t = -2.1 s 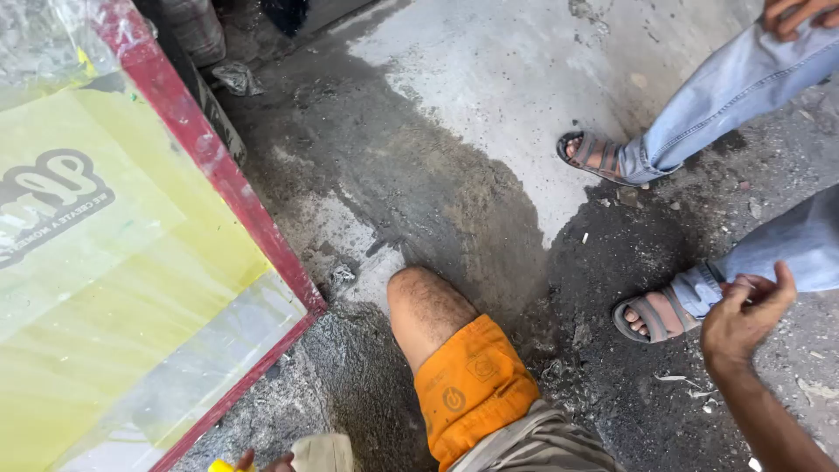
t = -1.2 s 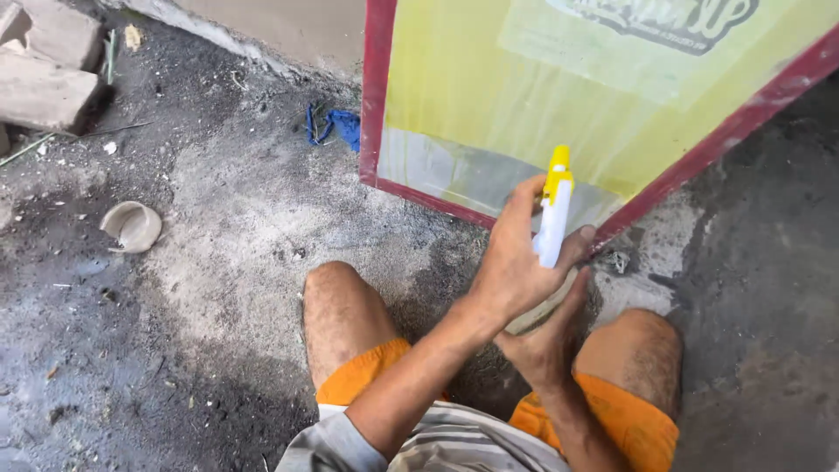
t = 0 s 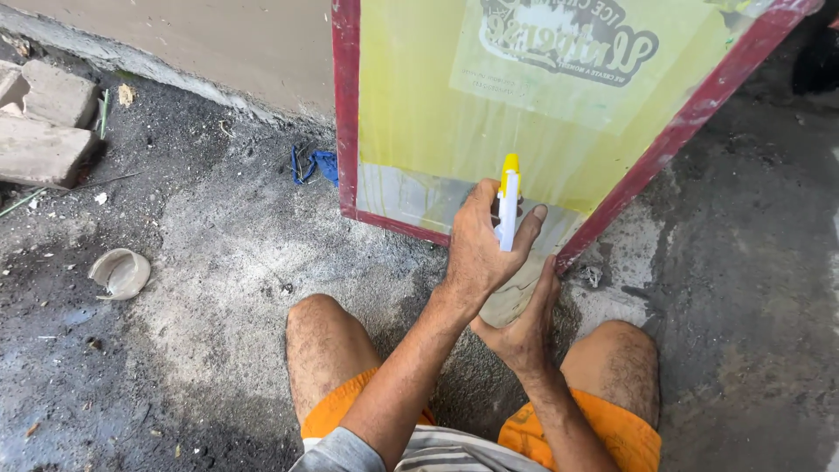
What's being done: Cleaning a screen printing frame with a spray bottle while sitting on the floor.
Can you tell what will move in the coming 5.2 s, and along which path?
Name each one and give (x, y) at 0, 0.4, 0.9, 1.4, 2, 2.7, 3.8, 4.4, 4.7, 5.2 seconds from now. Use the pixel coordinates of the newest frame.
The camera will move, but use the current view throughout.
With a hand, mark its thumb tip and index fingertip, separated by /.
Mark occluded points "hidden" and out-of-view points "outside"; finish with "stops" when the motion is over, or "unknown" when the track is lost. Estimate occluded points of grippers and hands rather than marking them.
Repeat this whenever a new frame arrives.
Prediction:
white spray bottle with yellow nozzle: (510, 266) (511, 261) (515, 265) (511, 265) (513, 260) (513, 260) (507, 242) stops
left hand: (541, 213)/(508, 196) (541, 211)/(506, 187) (547, 213)/(508, 189) (541, 213)/(504, 194) (545, 208)/(498, 181) (543, 200)/(505, 191) (537, 186)/(501, 176) (538, 177)/(500, 159) (543, 174)/(504, 164) (541, 176)/(500, 172)
right hand: (469, 312)/(553, 258) (471, 312)/(550, 257) (470, 311)/(552, 256) (472, 313)/(548, 258) (471, 313)/(551, 253) (487, 319)/(560, 244) (481, 304)/(555, 230) (480, 300)/(556, 227) stops

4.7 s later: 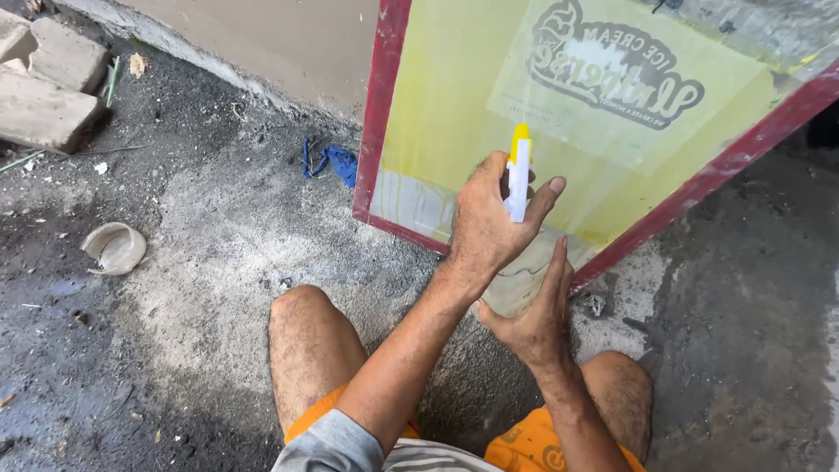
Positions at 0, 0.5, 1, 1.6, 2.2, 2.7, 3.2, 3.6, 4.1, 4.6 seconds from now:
white spray bottle with yellow nozzle: (518, 249) (514, 250) (506, 250) (516, 247) (513, 252) (518, 252) (554, 262) (556, 259) (520, 257) (528, 256)
left hand: (560, 187)/(521, 173) (558, 189)/(516, 181) (549, 191)/(509, 178) (561, 188)/(516, 168) (562, 194)/(521, 182) (569, 195)/(526, 189) (606, 268)/(554, 186) (531, 344)/(505, 220) (521, 318)/(486, 258) (534, 318)/(495, 262)
right hand: (479, 304)/(563, 239) (476, 304)/(559, 240) (473, 304)/(555, 241) (476, 304)/(559, 241) (478, 303)/(560, 243) (480, 305)/(563, 245) (500, 294)/(520, 252) (569, 210)/(589, 180) (525, 184)/(541, 185) (531, 176)/(542, 182)

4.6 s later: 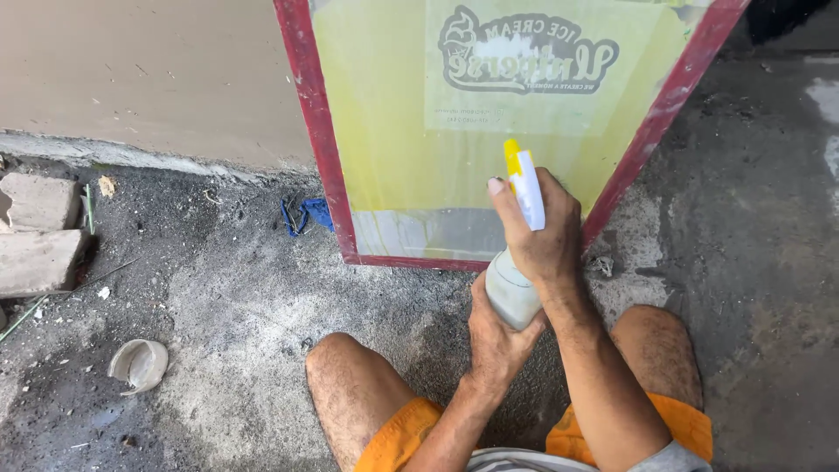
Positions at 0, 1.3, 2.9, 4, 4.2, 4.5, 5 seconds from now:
white spray bottle with yellow nozzle: (519, 257) (523, 246) (495, 288) (537, 239) (530, 243) (543, 240) (540, 239)
left hand: (546, 311)/(492, 269) (553, 298)/(494, 259) (532, 338)/(482, 301) (566, 295)/(506, 250) stops
right hand: (494, 185)/(507, 185) (488, 185)/(498, 162) unknown

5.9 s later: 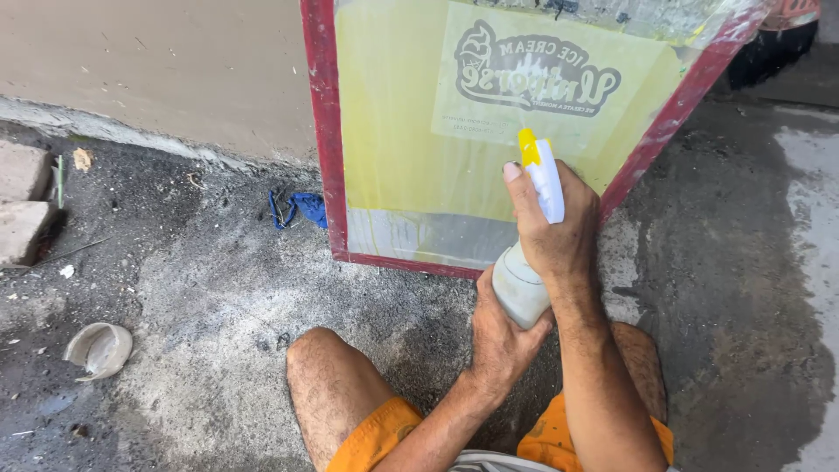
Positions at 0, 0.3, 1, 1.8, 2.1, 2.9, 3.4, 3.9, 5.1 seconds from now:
white spray bottle with yellow nozzle: (531, 253) (531, 250) (533, 251) (539, 249) (540, 253) (539, 254) (545, 259) stops
left hand: (554, 308)/(498, 261) (556, 308)/(498, 261) (556, 308)/(501, 259) (559, 307)/(504, 258) (558, 309)/(504, 259) (560, 310)/(504, 262) (566, 314)/(510, 265) stops
right hand: (508, 171)/(521, 182) (505, 172)/(519, 178) (514, 168)/(523, 174) (522, 170)/(530, 172) (523, 173)/(530, 172) (513, 180)/(527, 167) (526, 184)/(537, 179) (532, 185)/(544, 186) (532, 186)/(545, 193)

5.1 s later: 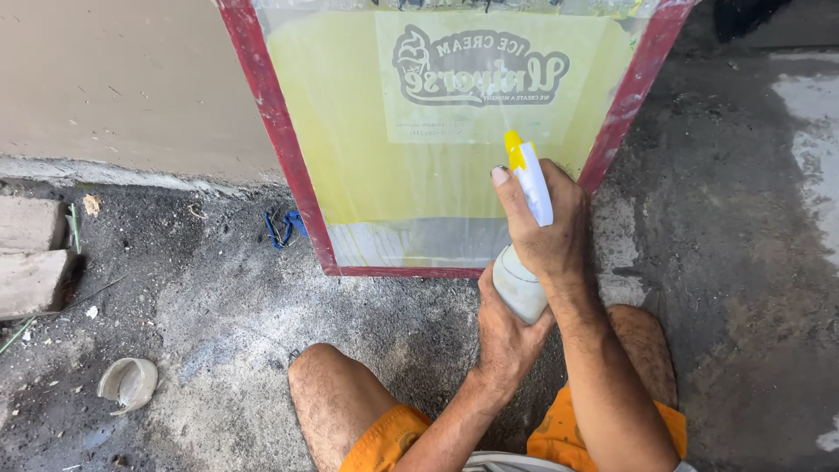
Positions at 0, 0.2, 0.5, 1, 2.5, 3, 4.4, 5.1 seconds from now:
white spray bottle with yellow nozzle: (526, 252) (525, 249) (530, 248) (528, 250) (530, 257) (533, 257) (544, 267) (507, 267)
left hand: (560, 299)/(499, 258) (559, 299)/(498, 258) (563, 297)/(501, 257) (565, 297)/(501, 256) (566, 304)/(504, 263) (567, 305)/(498, 259) (566, 319)/(508, 268) (541, 310)/(478, 265)
right hand: (496, 176)/(512, 180) (495, 175)/(510, 175) (502, 172)/(516, 177) (497, 171)/(516, 177) (495, 183)/(513, 175) (502, 184)/(515, 177) (519, 204)/(541, 151) (470, 199)/(485, 157)

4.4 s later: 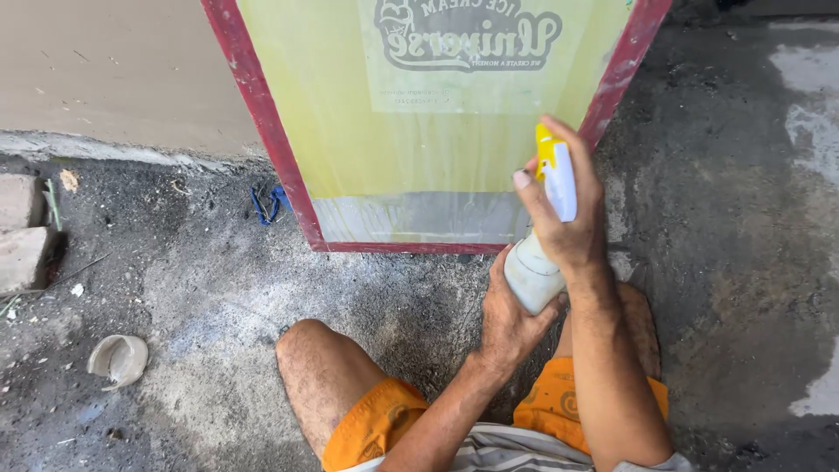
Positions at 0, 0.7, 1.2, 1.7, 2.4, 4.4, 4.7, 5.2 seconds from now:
white spray bottle with yellow nozzle: (541, 244) (504, 243) (510, 239) (511, 238) (506, 241) (506, 255) (526, 277) (485, 272)
left hand: (562, 297)/(504, 246) (536, 288)/(474, 242) (539, 287)/(477, 240) (539, 285)/(475, 236) (539, 285)/(471, 238) (549, 319)/(483, 266) (538, 331)/(477, 277) (513, 324)/(449, 279)
right hand: (518, 178)/(543, 122) (468, 171)/(485, 127) (479, 166)/(495, 128) (477, 163)/(495, 122) (466, 172)/(483, 120) outside (631, 203)/(622, 151) (506, 270)/(515, 185)

